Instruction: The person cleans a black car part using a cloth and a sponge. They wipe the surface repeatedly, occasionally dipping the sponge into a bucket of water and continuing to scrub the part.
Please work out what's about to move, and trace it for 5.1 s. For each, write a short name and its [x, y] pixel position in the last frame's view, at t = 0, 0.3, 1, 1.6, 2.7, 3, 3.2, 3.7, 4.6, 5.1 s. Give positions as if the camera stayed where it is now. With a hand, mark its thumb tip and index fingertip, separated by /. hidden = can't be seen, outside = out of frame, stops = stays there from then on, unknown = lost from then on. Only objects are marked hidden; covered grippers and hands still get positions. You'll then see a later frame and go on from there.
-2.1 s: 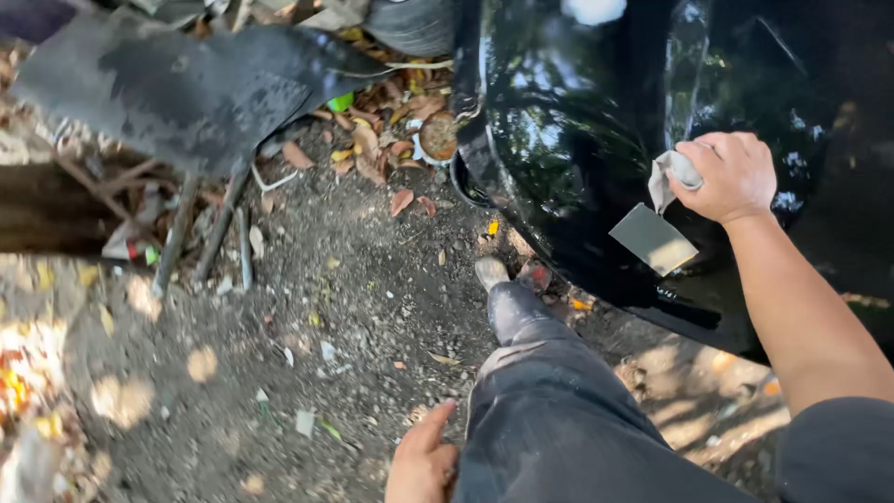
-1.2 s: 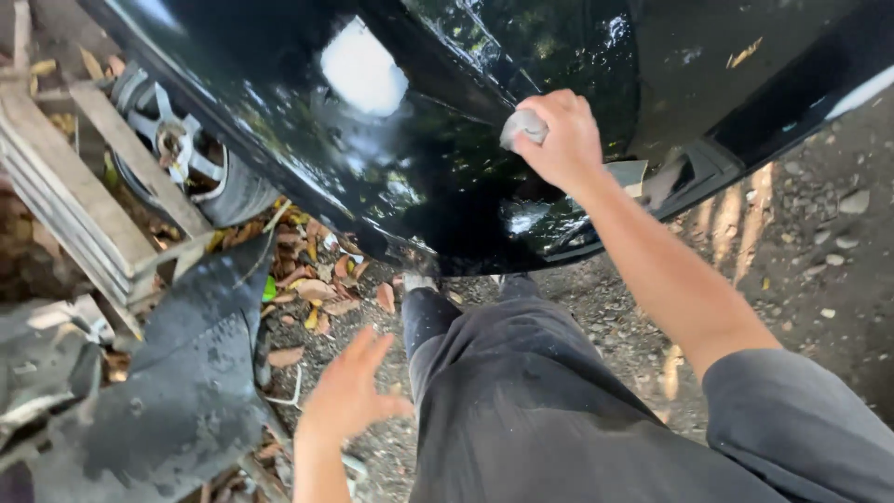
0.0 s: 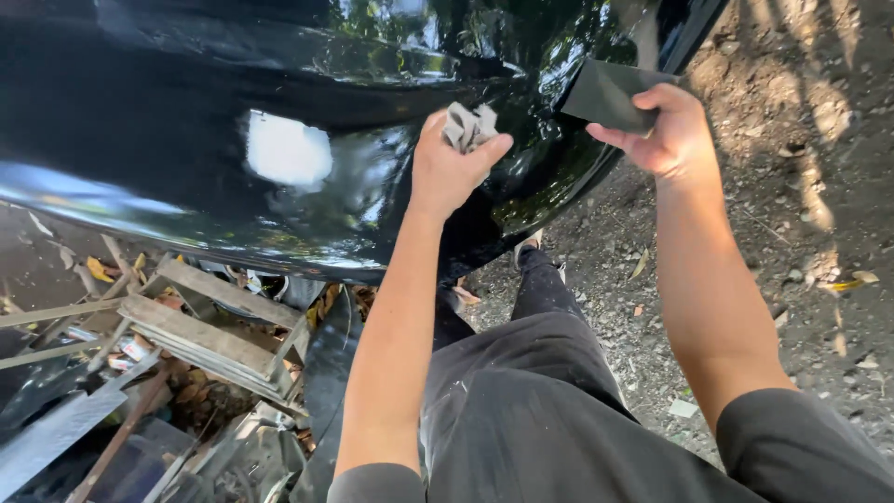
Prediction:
crumpled light grey cloth: [469, 127] [446, 132] [375, 198] [381, 193] [400, 204] [429, 185] [365, 140] [279, 31] [334, 7] [344, 5]
thin grey-green sanding pad: [615, 96] [603, 78] hidden hidden [427, 178] [441, 143] [451, 116] [426, 119] [385, 123] [510, 89]
left hand: [502, 143]/[478, 124] [470, 139]/[457, 130] [369, 213]/[364, 192] [376, 207]/[370, 184] [391, 212]/[388, 189] [420, 197]/[415, 176] [351, 139]/[349, 127] [288, 47]/outside [339, 23]/outside [353, 22]/outside
right hand: [642, 95]/[624, 75] [581, 114]/[613, 44] [415, 190]/[441, 165] [410, 189]/[443, 164] [392, 215]/[420, 179] [353, 207]/[367, 167] [399, 136]/[438, 102] [310, 60]/[336, 17] [380, 147]/[400, 108] [457, 108]/[492, 82]

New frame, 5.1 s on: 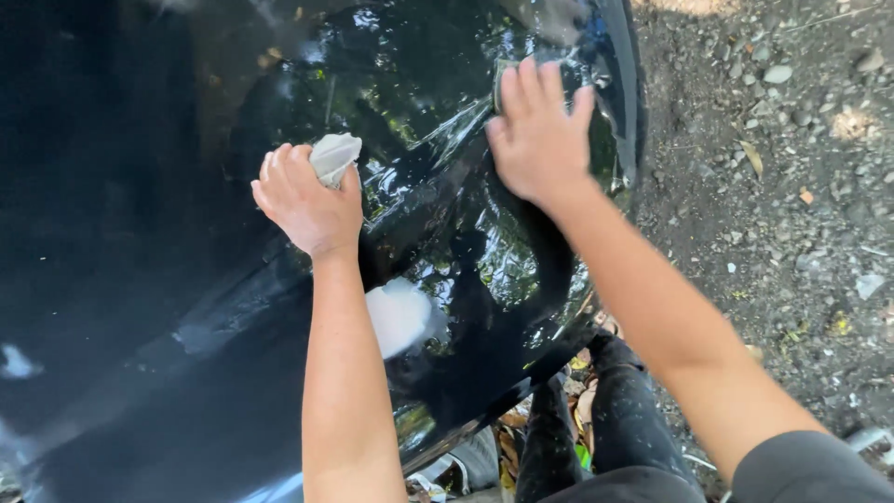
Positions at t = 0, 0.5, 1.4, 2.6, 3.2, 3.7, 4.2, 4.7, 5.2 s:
thin grey-green sanding pad: [513, 87] [468, 230] [519, 139] [545, 96] [501, 254] [577, 165] [593, 100] [505, 156] [467, 156]
right hand: [484, 143]/[494, 94] [459, 279]/[455, 222] [510, 183]/[515, 131] [525, 130]/[547, 78] [493, 290]/[493, 228] [563, 203]/[571, 149] [552, 149]/[573, 95] [501, 213]/[507, 148] [471, 192]/[462, 135]

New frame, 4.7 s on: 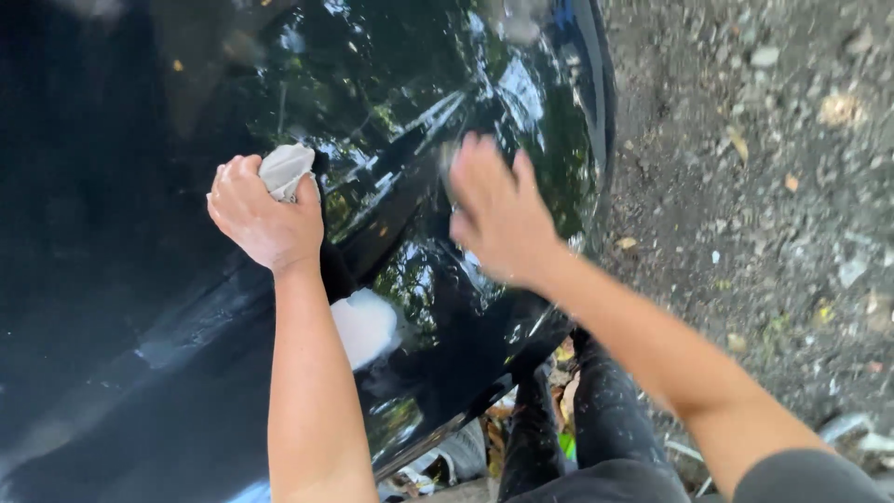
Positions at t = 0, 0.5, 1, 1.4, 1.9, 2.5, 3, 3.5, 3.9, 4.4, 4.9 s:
crumpled light grey cloth: [285, 170] [283, 170] [283, 169] [286, 180] [294, 174] [294, 171] [297, 171] [291, 169] [313, 185] [487, 353] [416, 254]
thin grey-green sanding pad: [458, 168] [418, 168] [504, 32] [499, 49] [494, 66] [464, 270] [519, 210] [574, 172] [570, 202] [506, 278] [499, 343]
left hand: [304, 173]/[256, 157] [297, 173]/[255, 155] [292, 176]/[252, 154] [300, 180]/[252, 163] [309, 180]/[253, 168] [309, 178]/[252, 164] [312, 178]/[273, 161] [299, 186]/[271, 167] [347, 185]/[285, 161] [503, 334]/[484, 349] [437, 248]/[411, 249]
right hand: [456, 225]/[460, 159] [424, 205]/[412, 147] [493, 86]/[494, 41] [440, 95]/[437, 59] [488, 103]/[494, 46] [463, 307]/[454, 249] [518, 255]/[523, 201] [554, 221]/[575, 173] [547, 247]/[563, 198] [497, 330]/[506, 280] [492, 363]/[505, 303]

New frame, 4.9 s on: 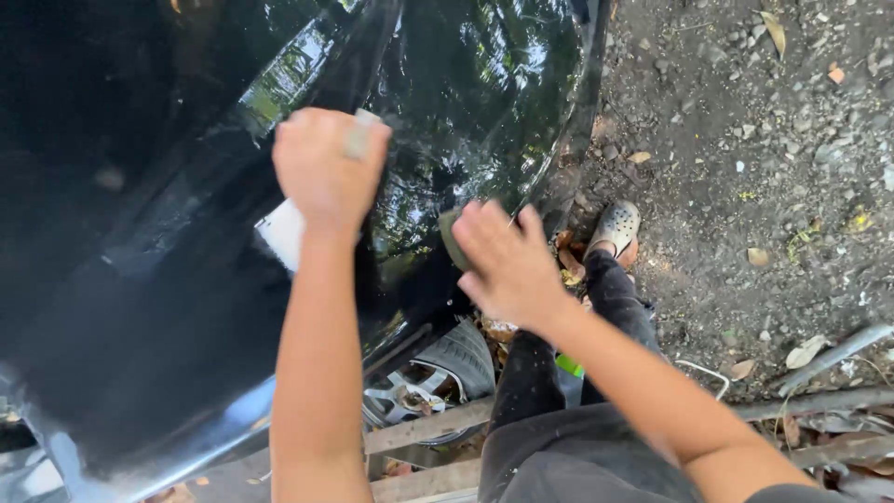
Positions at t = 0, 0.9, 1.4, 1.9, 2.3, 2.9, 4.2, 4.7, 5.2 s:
crumpled light grey cloth: [359, 134] [292, 109] [290, 108] [290, 109] [288, 107] stops
thin grey-green sanding pad: [461, 235] [539, 159] [505, 125] [401, 251] [470, 227] [578, 83] [572, 119] [528, 204] [447, 277]
left hand: [383, 128]/[352, 128] [312, 93]/[283, 96] [310, 100]/[287, 101] [310, 96]/[286, 98] [307, 97]/[285, 97] [308, 101]/[289, 102] [303, 100]/[283, 101] [307, 97]/[284, 98] [308, 93]/[284, 97]
right hand: [454, 255]/[467, 192] [520, 199]/[547, 143] [483, 173]/[515, 107] [406, 276]/[402, 206] [465, 240]/[488, 185] [553, 116]/[588, 68] [536, 156]/[575, 111] [495, 227]/[540, 183] [433, 321]/[451, 269]

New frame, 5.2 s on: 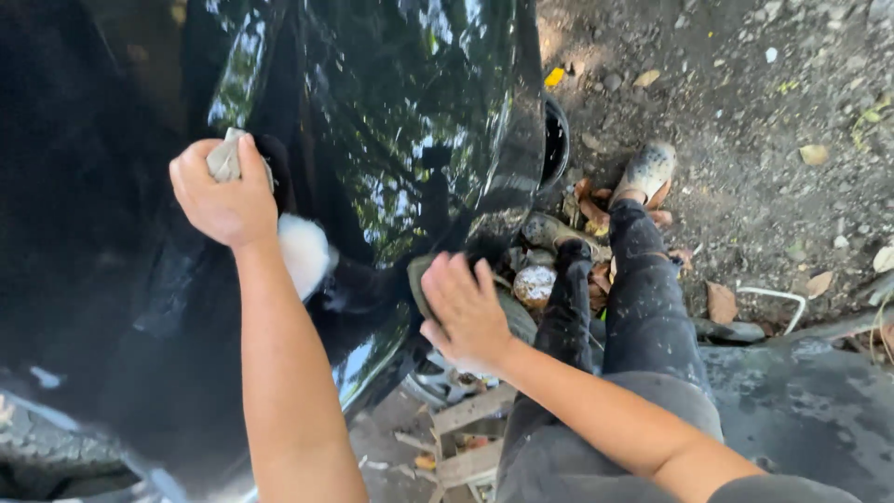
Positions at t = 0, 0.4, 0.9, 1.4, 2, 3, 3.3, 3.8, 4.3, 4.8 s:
thin grey-green sanding pad: [427, 282] [417, 287] [458, 297] [506, 196] [471, 275] [473, 214] [493, 174] [490, 201] [490, 164] [522, 93]
right hand: [426, 328]/[426, 276] [427, 330]/[419, 281] [451, 315]/[470, 264] [481, 232]/[517, 185] [450, 304]/[483, 258] [459, 251]/[483, 197] [475, 218]/[503, 160] [476, 238]/[498, 181] [480, 205]/[502, 142] [506, 131]/[535, 74]

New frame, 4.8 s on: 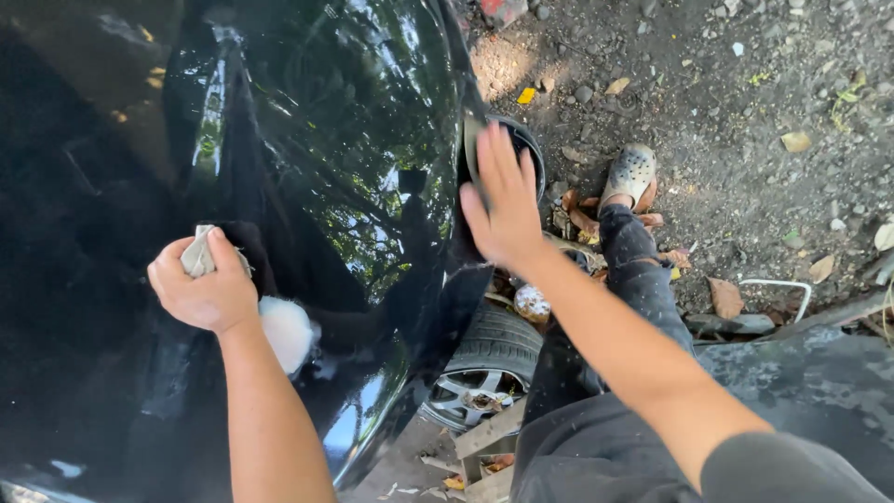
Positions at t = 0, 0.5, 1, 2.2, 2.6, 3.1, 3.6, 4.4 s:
thin grey-green sanding pad: [476, 149] [479, 110] [452, 96] [434, 25] [435, 41] [465, 95] [466, 126] [481, 176]
right hand: [466, 188]/[486, 130] [476, 160]/[486, 107] [453, 142]/[464, 79] [435, 83]/[441, 20] [438, 87]/[439, 24] [471, 140]/[469, 86] [473, 163]/[469, 109] [476, 200]/[483, 139]

